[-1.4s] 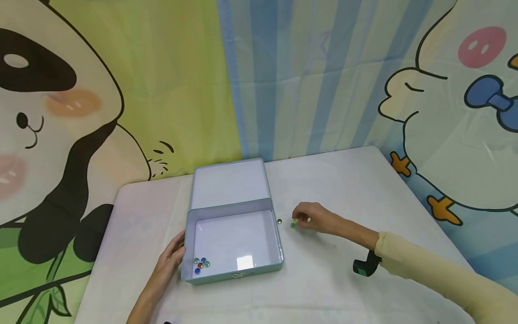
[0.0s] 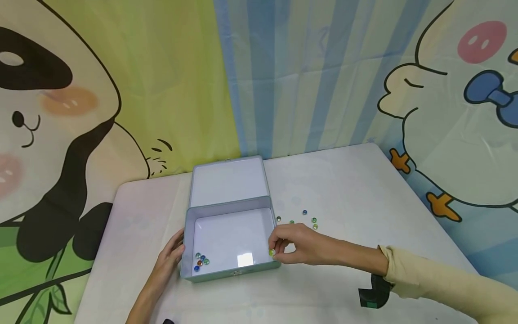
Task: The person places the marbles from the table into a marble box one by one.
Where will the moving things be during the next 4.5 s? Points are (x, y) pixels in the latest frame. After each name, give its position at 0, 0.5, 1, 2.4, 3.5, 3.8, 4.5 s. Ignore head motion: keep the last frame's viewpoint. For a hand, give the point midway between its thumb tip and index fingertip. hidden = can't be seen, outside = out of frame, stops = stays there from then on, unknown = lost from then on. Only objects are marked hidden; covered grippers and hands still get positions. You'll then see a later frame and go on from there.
yellow-green glass marble: (272, 252) (244, 247) (231, 230) (207, 255) stops
right hand: (273, 257) (245, 253) (230, 234) (239, 230) (318, 220) (314, 222) (313, 223)

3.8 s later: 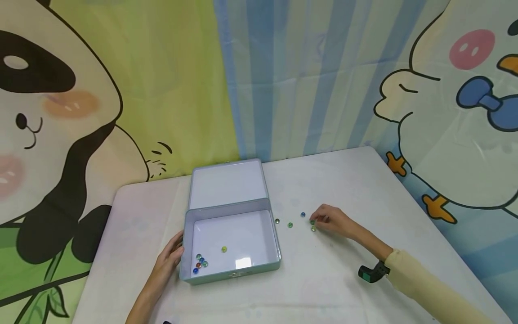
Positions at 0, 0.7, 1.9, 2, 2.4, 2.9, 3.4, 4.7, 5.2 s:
green glass marble: (312, 221) (313, 222) (294, 217) (290, 217) (269, 217) (244, 215) (226, 224) (201, 252) (201, 252)
right hand: (312, 223) (311, 224) (292, 222) (288, 222) (268, 221) (242, 219) (224, 228) (273, 226) (313, 233)

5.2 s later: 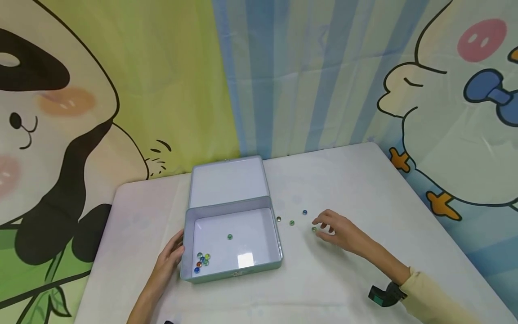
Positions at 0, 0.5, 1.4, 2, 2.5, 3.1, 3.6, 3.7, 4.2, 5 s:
clear greenish glass marble: (314, 229) (312, 230) (305, 227) (281, 226) (243, 218) (219, 224) (215, 229) stops
right hand: (314, 232) (312, 232) (303, 231) (278, 230) (240, 222) (216, 227) (213, 233) (213, 233) (223, 225) (289, 229)

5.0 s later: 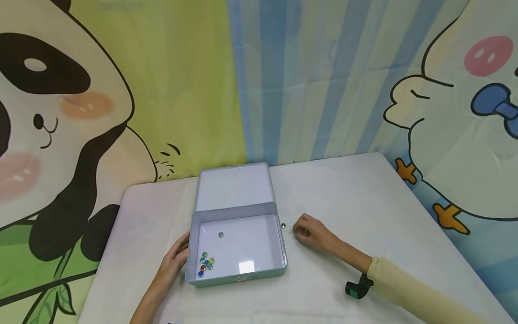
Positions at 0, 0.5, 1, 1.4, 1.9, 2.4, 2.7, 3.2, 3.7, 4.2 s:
green glass marble: hidden (296, 231) (297, 231) (292, 228) (280, 235) (254, 230) (230, 221) (229, 229) (229, 229) (216, 257)
right hand: (293, 235) (292, 235) (295, 235) (290, 231) (278, 239) (250, 234) (226, 226) (225, 233) (224, 232) (244, 221)

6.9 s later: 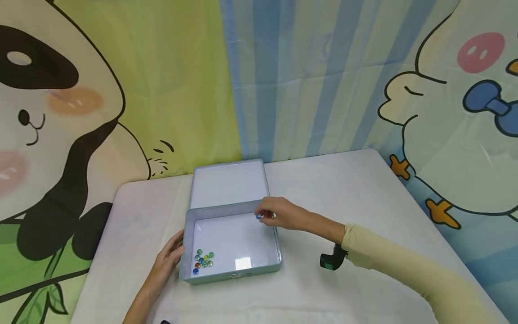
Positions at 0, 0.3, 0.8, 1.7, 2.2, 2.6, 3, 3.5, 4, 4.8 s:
blue glass marble: (259, 216) (235, 219) (223, 224) (224, 225) (218, 241) stops
dark olive glass marble: (278, 222) (278, 222) (278, 222) (278, 222) (278, 222) (278, 222) (278, 222) (278, 222) (279, 222) (280, 211)
right hand: (256, 220) (234, 223) (220, 229) (221, 232) (225, 231) (243, 231) (292, 242) (285, 232) (276, 224) (278, 213)

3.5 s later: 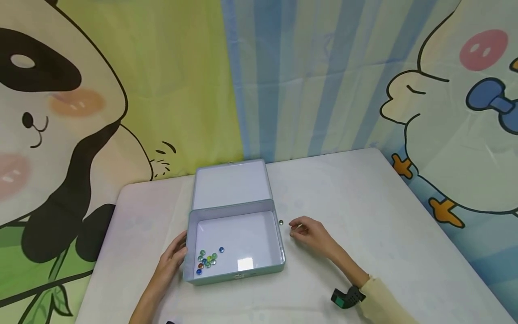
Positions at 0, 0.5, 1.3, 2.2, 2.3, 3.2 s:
dark olive glass marble: (281, 222) (282, 222) (283, 211) (235, 218) (226, 220) (211, 231)
right hand: (288, 232) (279, 224) (280, 214) (232, 222) (222, 224) (209, 236)

